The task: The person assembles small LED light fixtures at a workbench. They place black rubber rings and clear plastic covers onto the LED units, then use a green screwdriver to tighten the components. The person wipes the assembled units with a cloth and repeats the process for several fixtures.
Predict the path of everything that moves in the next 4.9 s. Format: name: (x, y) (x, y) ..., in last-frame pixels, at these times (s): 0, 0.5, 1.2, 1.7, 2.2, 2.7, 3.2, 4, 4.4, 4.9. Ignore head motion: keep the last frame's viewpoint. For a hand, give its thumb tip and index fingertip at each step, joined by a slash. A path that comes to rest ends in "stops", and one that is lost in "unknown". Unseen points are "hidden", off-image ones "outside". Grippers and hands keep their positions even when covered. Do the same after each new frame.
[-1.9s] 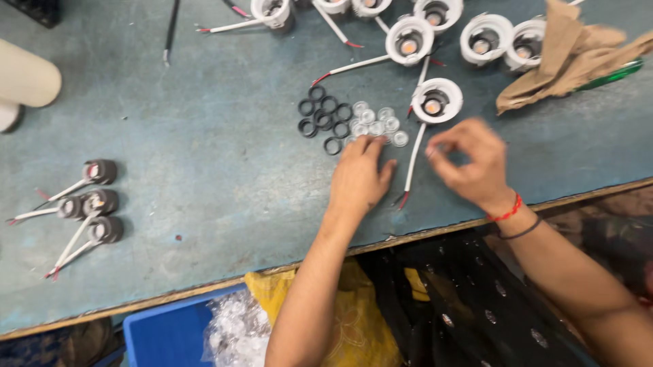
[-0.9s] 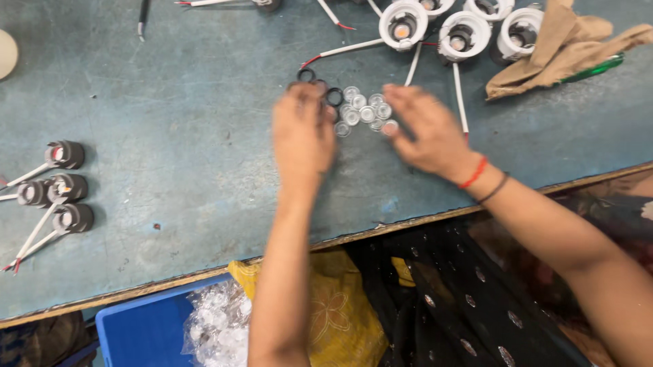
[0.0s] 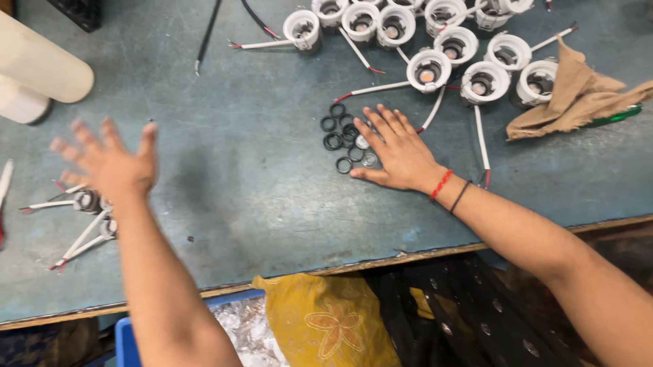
grey LED unit with white cable: (110, 227) (110, 227) (284, 195) (310, 190) (382, 192) (397, 202) (400, 209) (351, 187) (348, 188) (380, 191)
grey LED unit with white cable: (120, 171) (120, 171) (258, 146) stops
grey LED unit with white cable: (88, 201) (101, 187) (227, 175) (250, 176) stops
tan wiping cloth: (576, 99) (576, 99) (576, 99) (576, 99) (576, 99) (576, 99) (576, 99) (560, 99) (580, 63) (564, 31)
green-handled screwdriver: (604, 119) (604, 119) (604, 119) (604, 119) (604, 119) (604, 119) (604, 119) (604, 119) (604, 119) (549, 197)
clear round plastic cover: hidden hidden hidden (415, 187) (407, 171) stops
left hand: (157, 121)/(103, 111) (135, 167)/(98, 150) (272, 136)/(243, 124) (327, 206)/(317, 181) (388, 210)/(369, 168) (406, 217)/(388, 182) (403, 220)/(394, 185) (368, 195)/(350, 166) (358, 189)/(344, 167) (370, 189)/(368, 161)
right hand: (353, 175)/(356, 119) (358, 176)/(359, 121) (355, 174)/(349, 137) (416, 194)/(407, 185) (405, 176)/(397, 162) (405, 207)/(402, 190) (410, 215)/(409, 197) (574, 100)/(584, 59) (614, 86)/(635, 51) (544, 206)/(547, 186)

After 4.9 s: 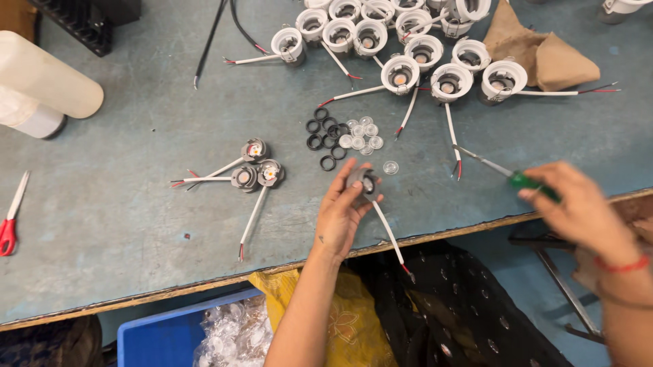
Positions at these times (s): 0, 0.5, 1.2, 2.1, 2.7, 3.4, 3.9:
grey LED unit with white cable: (364, 185) (323, 194) (323, 195) (312, 193) (306, 191) (311, 181) (335, 184)
green-handled screwdriver: (515, 177) (392, 237) (389, 229) (379, 211) (379, 219) (371, 212) (377, 214)
left hand: (356, 185)/(355, 160) (297, 181)/(319, 174) (297, 180)/(321, 173) (272, 189)/(308, 172) (272, 189)/(302, 170) (293, 185)/(307, 161) (323, 185)/(336, 163)
right hand: (525, 195)/(528, 176) (399, 250)/(393, 224) (395, 240)/(393, 225) (391, 220)/(379, 198) (386, 229)/(376, 205) (378, 223)/(371, 199) (375, 224)/(372, 201)

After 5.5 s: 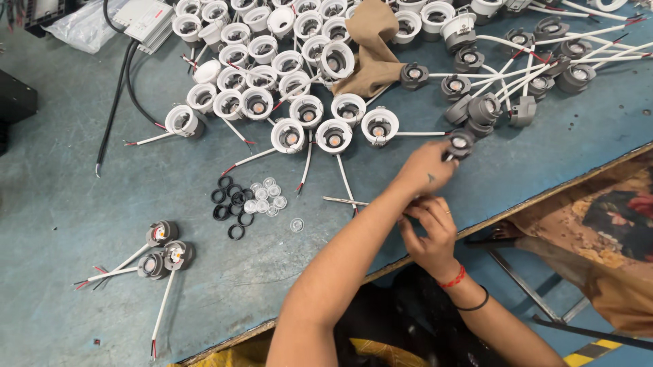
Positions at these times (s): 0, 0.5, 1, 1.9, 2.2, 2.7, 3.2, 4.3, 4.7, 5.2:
grey LED unit with white cable: (177, 255) (177, 255) (177, 255) (176, 250) (229, 237) (262, 244) (248, 248) (229, 260) stops
grey LED unit with white cable: (161, 233) (161, 233) (161, 233) (161, 233) (161, 233) (161, 233) (161, 233) (258, 244) (260, 254) (249, 262)
tan wiping cloth: (371, 51) (371, 52) (357, 73) (345, 275) (324, 272) (295, 267) (289, 270) (330, 269) (288, 255) (280, 256)
left hand: (459, 162)/(453, 145) (273, 231)/(275, 215) (279, 247)/(240, 220) (233, 237)/(220, 228) (244, 244)/(220, 224) (275, 251)/(256, 226) (266, 255)/(242, 230) (258, 239)/(258, 213) (248, 236)/(255, 214) (236, 241)/(242, 223)
right hand: (403, 216)/(407, 209) (392, 74)/(387, 46) (344, 142)/(341, 125) (347, 202)/(333, 230) (313, 261)/(300, 245) (285, 255)/(270, 246) (294, 248)/(271, 244) (324, 259)/(314, 251) (296, 266)/(278, 257) (280, 266)/(263, 261)

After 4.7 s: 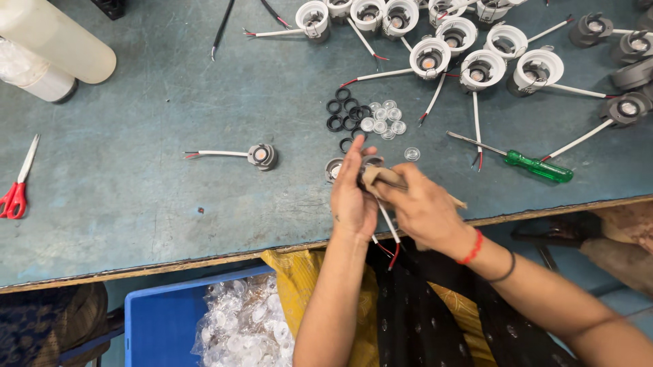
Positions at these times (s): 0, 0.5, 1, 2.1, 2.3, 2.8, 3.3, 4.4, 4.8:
grey LED unit with white cable: (369, 173) (359, 178) (269, 170) (268, 170) (273, 165) (379, 165) (387, 173) (395, 174) (396, 172)
tan wiping cloth: (393, 183) (381, 184) (617, 139) (533, 140) (526, 125) stops
clear round plastic cover: (411, 154) (411, 154) (411, 154) (411, 154) (411, 154) (411, 151) (408, 146) (394, 173) (396, 171)
left hand: (354, 155)/(361, 137) (343, 157)/(349, 141) (259, 164)/(258, 152) (246, 165)/(252, 149) (253, 159)/(263, 144) (378, 152)/(377, 142) (391, 182)/(379, 153) (386, 196)/(380, 153) (378, 200)/(363, 149)
right hand: (399, 196)/(384, 182) (379, 192)/(364, 183) (620, 162)/(604, 136) (540, 128)/(556, 102) (446, 152)/(442, 135) (414, 160)/(409, 142) (417, 153)/(416, 145) (408, 163)/(394, 154) (374, 141)/(373, 136)

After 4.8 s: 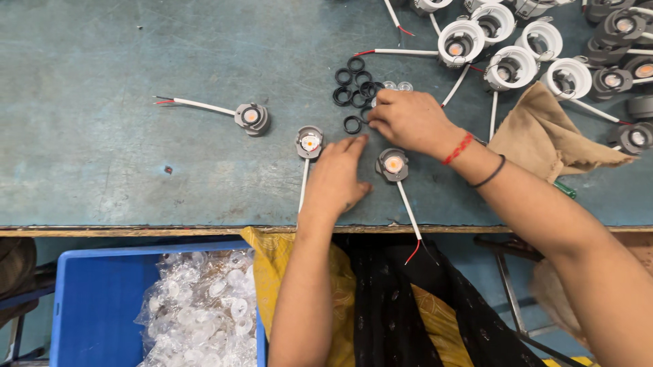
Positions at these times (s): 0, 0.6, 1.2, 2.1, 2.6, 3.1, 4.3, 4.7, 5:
black rubber ring: (367, 115) (431, 165) (430, 167) (399, 169) stops
left hand: (368, 190)/(362, 133) (384, 188)/(388, 142) (393, 194)/(395, 152) stops
right hand: (374, 126)/(374, 120) (431, 163)/(425, 153) (434, 179)/(428, 157) (407, 178)/(404, 159) (411, 175)/(399, 161) (408, 175)/(405, 158) (416, 175)/(414, 160) (411, 177)/(411, 163) (412, 178)/(408, 167)

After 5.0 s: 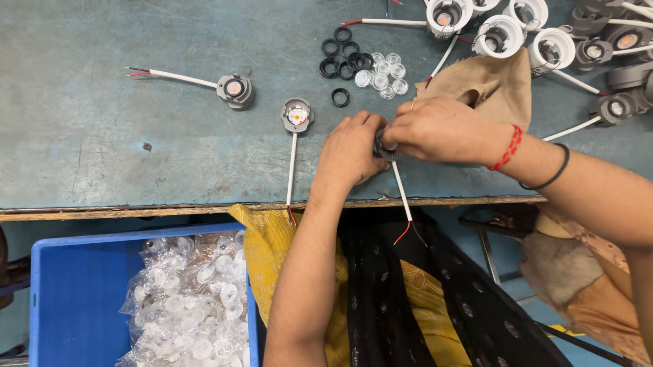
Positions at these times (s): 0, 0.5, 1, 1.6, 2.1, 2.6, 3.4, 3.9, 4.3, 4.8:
grey LED unit with white cable: (386, 145) (386, 144) (385, 146) (385, 151) (385, 148) (386, 145) (362, 103) (368, 124) (366, 67) (359, 92)
green-handled screwdriver: (528, 150) (528, 150) (528, 150) (528, 150) (528, 150) (528, 150) (513, 157) (538, 216) (421, 146) (402, 148)
black rubber ring: (387, 144) (387, 144) (387, 146) (388, 148) (387, 146) (387, 143) (364, 102) (369, 123) (365, 66) (358, 91)
left hand: (385, 169)/(381, 128) (384, 169)/(381, 129) (385, 169)/(379, 130) (388, 173)/(380, 134) (388, 170)/(381, 130) (386, 167)/(378, 131) (353, 114)/(364, 89) (349, 101)/(372, 99) (346, 35)/(370, 43) (343, 57)/(363, 65)
right hand: (400, 152)/(396, 142) (399, 153)/(396, 142) (390, 146)/(395, 139) (395, 155)/(396, 141) (395, 152)/(391, 142) (395, 146)/(390, 136) (500, 164)/(512, 146) (535, 235)/(530, 219) (414, 163)/(409, 144) (398, 160)/(389, 147)

